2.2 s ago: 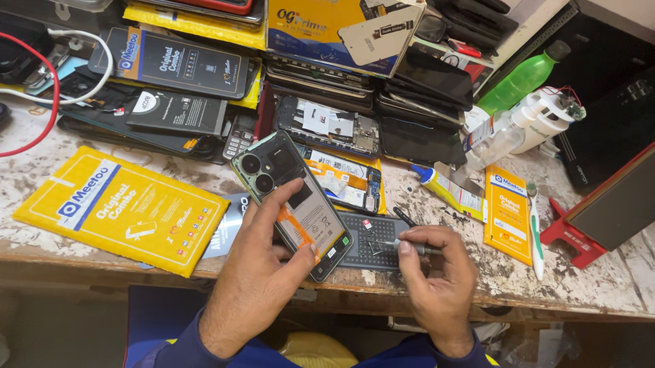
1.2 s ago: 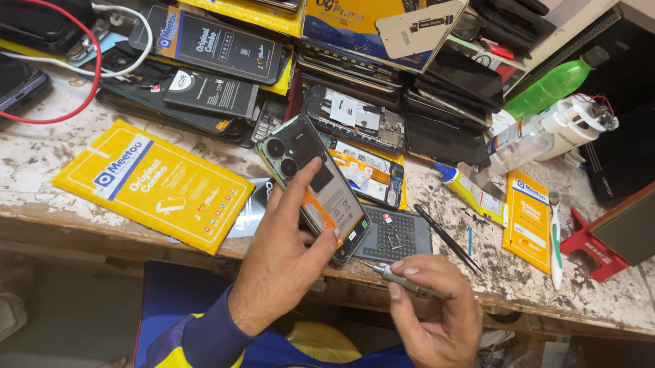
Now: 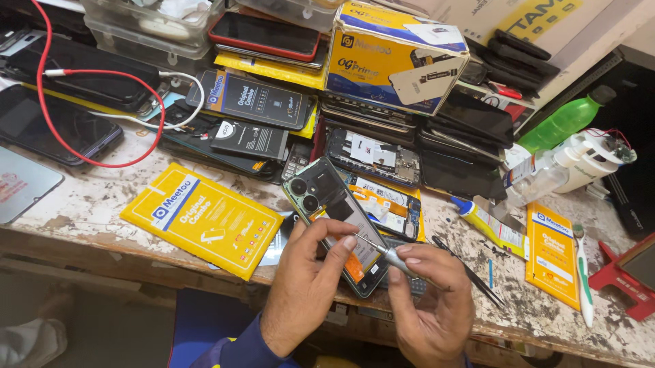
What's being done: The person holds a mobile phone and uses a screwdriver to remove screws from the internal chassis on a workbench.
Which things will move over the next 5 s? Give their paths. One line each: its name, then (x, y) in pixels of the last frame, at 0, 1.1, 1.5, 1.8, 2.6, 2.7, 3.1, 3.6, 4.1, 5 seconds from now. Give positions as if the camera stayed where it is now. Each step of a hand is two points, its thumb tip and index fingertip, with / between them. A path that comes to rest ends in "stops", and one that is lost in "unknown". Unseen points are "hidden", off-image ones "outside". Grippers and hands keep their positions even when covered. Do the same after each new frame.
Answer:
green-framed smartphone with back removed and two camera lenses: (337, 226) (342, 232) (337, 223) (331, 216) stops
small silver precision screwdriver: (397, 261) (400, 264) (423, 266) (414, 294) (406, 292) (403, 293) (406, 291) (406, 286) stops
left hand: (350, 240)/(354, 234) (345, 242)/(350, 237) (345, 244)/(343, 210) (349, 259)/(339, 200) (349, 259)/(338, 200) stops
right hand: (393, 271)/(416, 262) (395, 273)/(413, 260) (418, 278)/(441, 265) (417, 303)/(429, 288) (402, 299)/(410, 277) (401, 308)/(403, 280) (413, 303)/(415, 280) (410, 302)/(420, 281) (411, 301)/(419, 281) (401, 291)/(410, 276)

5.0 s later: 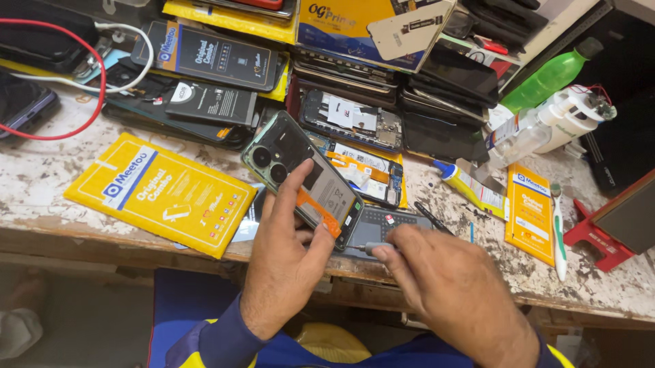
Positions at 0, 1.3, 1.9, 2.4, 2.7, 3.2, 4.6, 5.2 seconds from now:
green-framed smartphone with back removed and two camera lenses: (303, 181) (301, 174) (306, 175) (307, 175) (307, 181) (307, 187) (304, 186) (315, 196)
small silver precision screwdriver: (387, 249) hidden (450, 241) (445, 240) (438, 225) (412, 225) (411, 225) (390, 211)
left hand: (326, 226)/(308, 160) (316, 219)/(298, 157) (330, 224)/(309, 158) (328, 221)/(308, 156) (328, 221)/(307, 158) (322, 222)/(303, 163) (319, 224)/(306, 163) (329, 212)/(332, 202)
right hand: (382, 257)/(391, 241) (446, 337)/(459, 308) (443, 241)/(467, 225) (435, 244)/(457, 223) (431, 233)/(448, 217) (411, 236)/(420, 224) (414, 231)/(421, 222) (398, 216)/(404, 204)

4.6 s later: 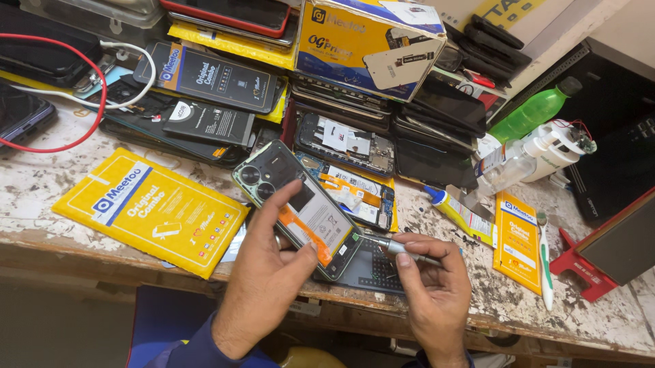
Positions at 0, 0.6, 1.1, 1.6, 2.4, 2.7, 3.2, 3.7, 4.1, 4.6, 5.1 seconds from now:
green-framed smartphone with back removed and two camera lenses: (298, 210) (309, 220) (313, 222) (314, 223) (310, 211) stops
small silver precision screwdriver: (402, 250) (381, 236) (380, 240) (381, 240) (396, 276) (389, 275) (386, 269) (381, 275) (382, 270) stops
left hand: (312, 247)/(301, 187) (322, 237)/(325, 226) (322, 236)/(323, 233) (322, 238)/(325, 232) (324, 248)/(318, 202) stops
right hand: (405, 257)/(412, 248) (389, 242)/(395, 231) (387, 247)/(396, 236) (387, 249)/(397, 239) (398, 288)/(406, 277) (389, 287)/(399, 275) (386, 284)/(392, 259) (388, 294)/(396, 274) (388, 291)/(400, 269) (388, 285)/(403, 268) (385, 283)/(396, 262)

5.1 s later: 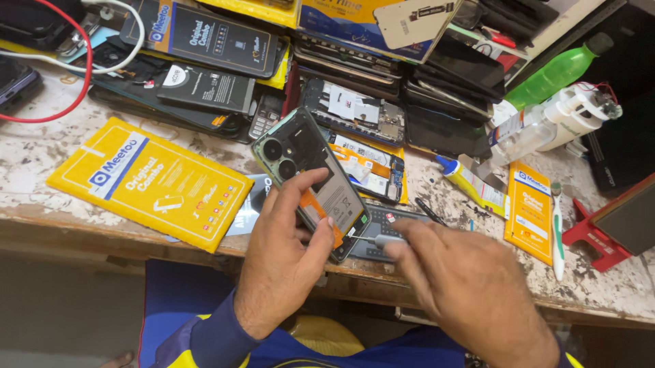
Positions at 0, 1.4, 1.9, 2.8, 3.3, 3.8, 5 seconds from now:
green-framed smartphone with back removed and two camera lenses: (311, 184) (308, 186) (308, 182) (310, 189) (319, 198) (321, 199) (312, 181)
small silver precision screwdriver: (393, 241) (413, 226) (451, 245) (443, 233) (393, 211) (389, 217) (408, 249)
left hand: (327, 223)/(320, 174) (324, 222)/(315, 172) (324, 218)/(314, 165) (326, 211)/(325, 183) (331, 212)/(332, 198) (326, 207)/(330, 202) (323, 216)/(324, 169)
right hand: (394, 257)/(405, 235) (404, 246)/(405, 225) (440, 243)/(463, 232) (433, 233)/(453, 220) (388, 220)/(411, 206) (385, 226)/(408, 212) (407, 256)/(420, 246)

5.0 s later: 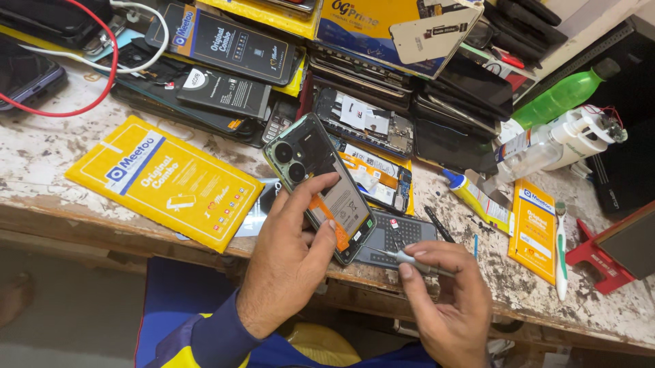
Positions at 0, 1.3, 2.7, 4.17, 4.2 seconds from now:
green-framed smartphone with back removed and two camera lenses: (320, 188) (321, 189) (316, 189) (307, 180) (307, 180)
small silver precision screwdriver: (411, 261) (405, 257) (395, 252) (401, 221) (401, 220)
left hand: (329, 224)/(333, 177) (330, 225)/(333, 179) (325, 225)/(328, 177) (319, 206)/(321, 180) (321, 206)/(322, 182)
right hand: (410, 268)/(423, 258) (402, 269)/(410, 248) (393, 264)/(403, 249) (404, 230)/(404, 212) (402, 229)/(403, 212)

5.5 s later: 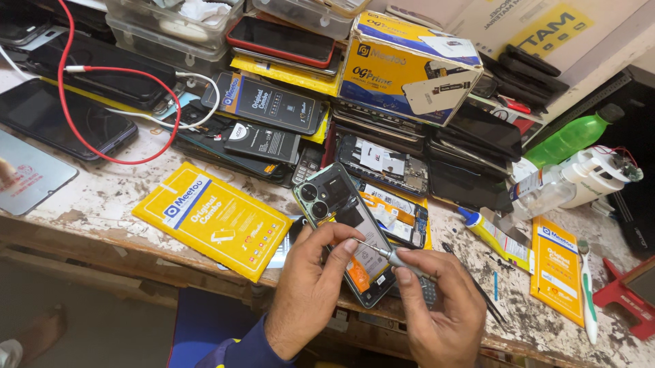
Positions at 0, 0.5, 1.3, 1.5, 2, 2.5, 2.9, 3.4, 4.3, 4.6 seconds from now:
small silver precision screwdriver: (402, 262) (437, 267) (430, 289) (424, 289) (427, 281) (427, 284) (428, 276) (428, 276) (440, 275) (473, 292)
left hand: (351, 243)/(356, 239) (352, 253)/(350, 217) (355, 259)/(355, 218) (354, 258)/(354, 217) (355, 258)/(355, 218) (356, 258)/(356, 217) (356, 259)/(356, 218) (358, 259)/(356, 218) (355, 257)/(353, 215) (355, 258)/(352, 214)
right hand: (404, 270)/(406, 254) (442, 280)/(446, 265) (425, 302)/(425, 285) (421, 302)/(431, 282) (434, 291)/(445, 286) (428, 296)/(438, 282) (424, 291)/(435, 272) (420, 289)/(430, 270) (429, 286)/(432, 271) (470, 294)/(474, 281)

